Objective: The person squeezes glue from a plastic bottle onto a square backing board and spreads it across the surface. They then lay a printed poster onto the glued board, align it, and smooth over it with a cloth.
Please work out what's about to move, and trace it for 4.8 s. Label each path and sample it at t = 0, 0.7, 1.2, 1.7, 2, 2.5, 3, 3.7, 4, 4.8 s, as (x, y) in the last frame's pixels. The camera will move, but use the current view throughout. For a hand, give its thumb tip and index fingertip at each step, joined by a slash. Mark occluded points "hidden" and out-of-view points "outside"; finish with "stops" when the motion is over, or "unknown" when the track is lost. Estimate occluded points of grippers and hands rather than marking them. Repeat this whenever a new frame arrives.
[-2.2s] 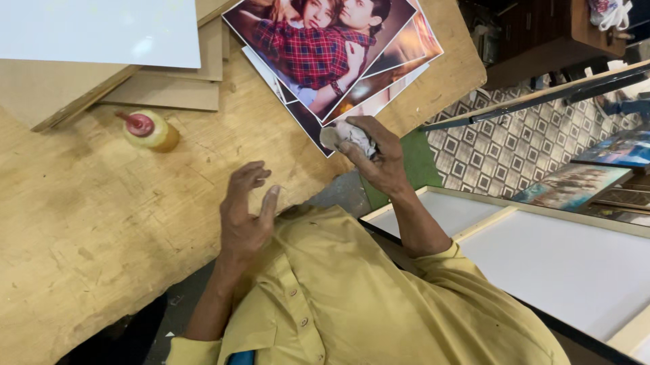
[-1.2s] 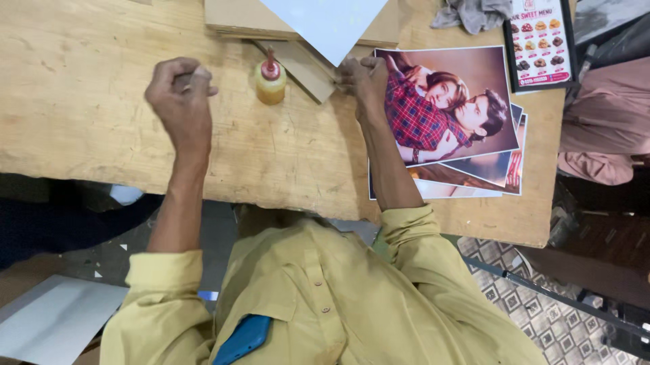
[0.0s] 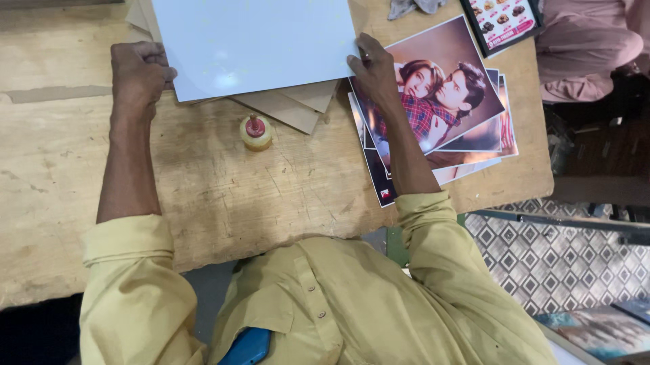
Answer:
glossy white poster sheet: (256, 39) (252, 46) (258, 71) (253, 65) (259, 51) (253, 34) (240, 33) (403, 70) (476, 75) (465, 91)
left hand: (174, 68)/(173, 53) (168, 73)/(165, 59) (165, 83)/(156, 69) (165, 62)/(158, 70) (176, 72)/(172, 70) (192, 79)/(174, 70) (171, 75)/(167, 71) (171, 70)/(159, 67) unknown
right hand: (349, 55)/(357, 34) (351, 61)/(356, 46) (360, 63)/(361, 48) (364, 44)/(367, 43) (358, 51)/(367, 35) (352, 52)/(362, 41) (352, 38)/(352, 34) (497, 119)/(498, 106) (518, 155)/(521, 147) (512, 167)/(534, 165)

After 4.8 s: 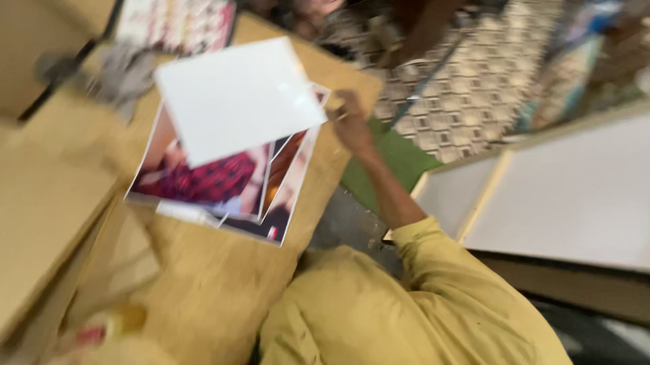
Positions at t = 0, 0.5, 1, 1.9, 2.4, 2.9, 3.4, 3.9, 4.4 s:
tan backing board: (41, 223) hidden hidden outside outside outside outside outside outside
yellow glue bottle with red nozzle: (112, 324) (112, 324) (112, 324) (270, 290) (231, 326) (200, 325) (151, 338) outside outside
right hand: (326, 109)/(335, 92) (251, 222)/(234, 210) (163, 323)/(108, 286) (274, 282)/(272, 269) (248, 327)/(232, 294) (206, 326)/(204, 301) (158, 337)/(160, 316) outside/(155, 345) outside

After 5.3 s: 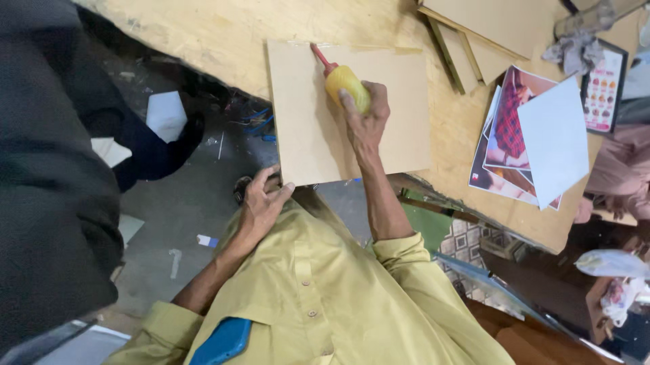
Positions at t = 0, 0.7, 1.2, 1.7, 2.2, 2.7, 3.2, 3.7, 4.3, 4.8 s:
tan backing board: (350, 114) (342, 108) (341, 108) (331, 92) (331, 93) (319, 84) (313, 93) (311, 95) (318, 104) (323, 98)
yellow glue bottle with red nozzle: (345, 88) (327, 55) (331, 89) (331, 130) (331, 156) (372, 71) (304, 40) (291, 26) (304, 46) (327, 84)
left hand: (291, 187)/(282, 167) (273, 177)/(269, 172) (250, 181)/(255, 173) (298, 182)/(299, 165) (339, 173)/(317, 153) (274, 105)/(268, 99) (268, 135)/(280, 126) (292, 181)/(294, 169) (297, 201)/(306, 182) (285, 197)/(305, 178)
right hand: (332, 92)/(350, 83) (330, 69)/(338, 49) (337, 96)/(337, 76) (336, 129)/(336, 112) (341, 149)/(338, 130) (378, 72)/(378, 53) (300, 40)/(298, 17) (288, 26)/(285, 6) (317, 58)/(315, 40) (339, 94)/(336, 79)

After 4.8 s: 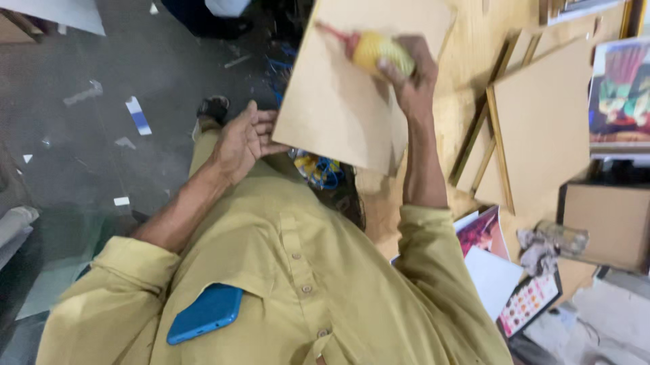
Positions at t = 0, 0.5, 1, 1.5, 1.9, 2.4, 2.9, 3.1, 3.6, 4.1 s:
tan backing board: (361, 76) (365, 77) (362, 85) (359, 99) (362, 93) (352, 95) (346, 117) (352, 119) (357, 101) (368, 76)
yellow glue bottle with red nozzle: (379, 55) (359, 116) (367, 126) (398, 249) (398, 225) (390, 225) (356, 227) (329, 227) (372, 229) (384, 207)
left hand: (249, 101)/(280, 115) (247, 98)/(283, 113) (253, 99)/(286, 113) (289, 142)/(300, 141) (286, 142)/(298, 139) (288, 133)/(301, 126) (294, 134)/(310, 130) (296, 136)/(313, 133) (297, 135)/(311, 134) (289, 136)/(304, 131)
right hand: (379, 73)/(389, 61) (358, 130)/(365, 111) (359, 144)/(367, 127) (411, 257)/(414, 253) (402, 231)/(404, 232) (383, 231)/(391, 234) (349, 230)/(361, 231) (330, 233)/(346, 232) (370, 232)/(381, 235) (393, 208)/(401, 211)

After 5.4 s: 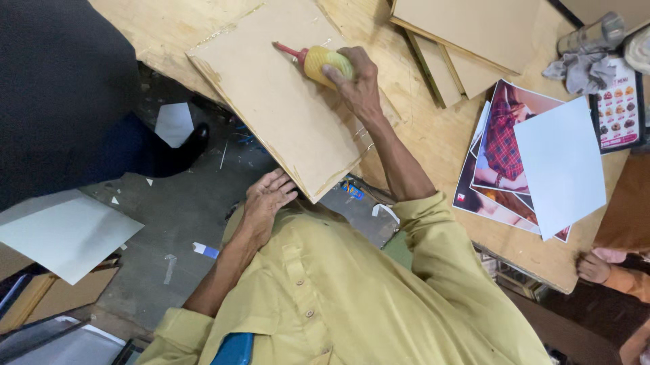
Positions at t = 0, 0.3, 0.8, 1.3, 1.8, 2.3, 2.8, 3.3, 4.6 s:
tan backing board: (295, 93) (295, 88) (294, 93) (294, 95) (305, 115) (302, 108) (294, 99) (300, 88) (306, 101)
yellow glue bottle with red nozzle: (325, 65) (326, 35) (385, 103) (397, 180) (374, 209) (365, 166) (344, 98) (301, 50) (335, 147)
right hand: (334, 56)/(346, 45) (318, 38)/(333, 25) (383, 109)/(394, 99) (407, 177)/(419, 170) (381, 208)/(393, 194) (363, 169)/(375, 160) (335, 110)/(349, 98) (293, 67)/(307, 55) (332, 157)/(346, 144)

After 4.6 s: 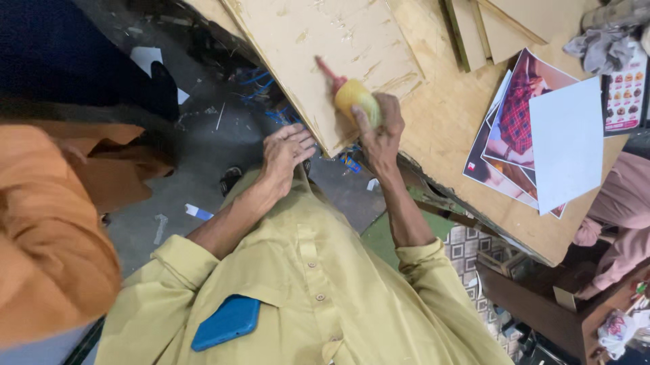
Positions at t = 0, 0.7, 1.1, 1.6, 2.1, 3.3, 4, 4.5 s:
tan backing board: (323, 53) (330, 82) (316, 66) (344, 81) (352, 83) (337, 85) (312, 60) (315, 68)
yellow glue bottle with red nozzle: (355, 102) (381, 172) (457, 185) (426, 90) (349, 118) (357, 193) (469, 127) (471, 126)
left hand: (299, 146)/(303, 127) (264, 92)/(279, 90) (288, 117)/(295, 89) (306, 176)/(313, 161) (260, 136)/(288, 141) (241, 121)/(278, 128) (171, 82)/(214, 84) (180, 88)/(219, 90)
right hand: (351, 113)/(366, 100) (383, 175)/(396, 164) (458, 189)/(466, 183) (414, 95)/(428, 97) (367, 128)/(383, 123) (372, 202)/(386, 197) (449, 125)/(481, 120) (407, 121)/(433, 99)

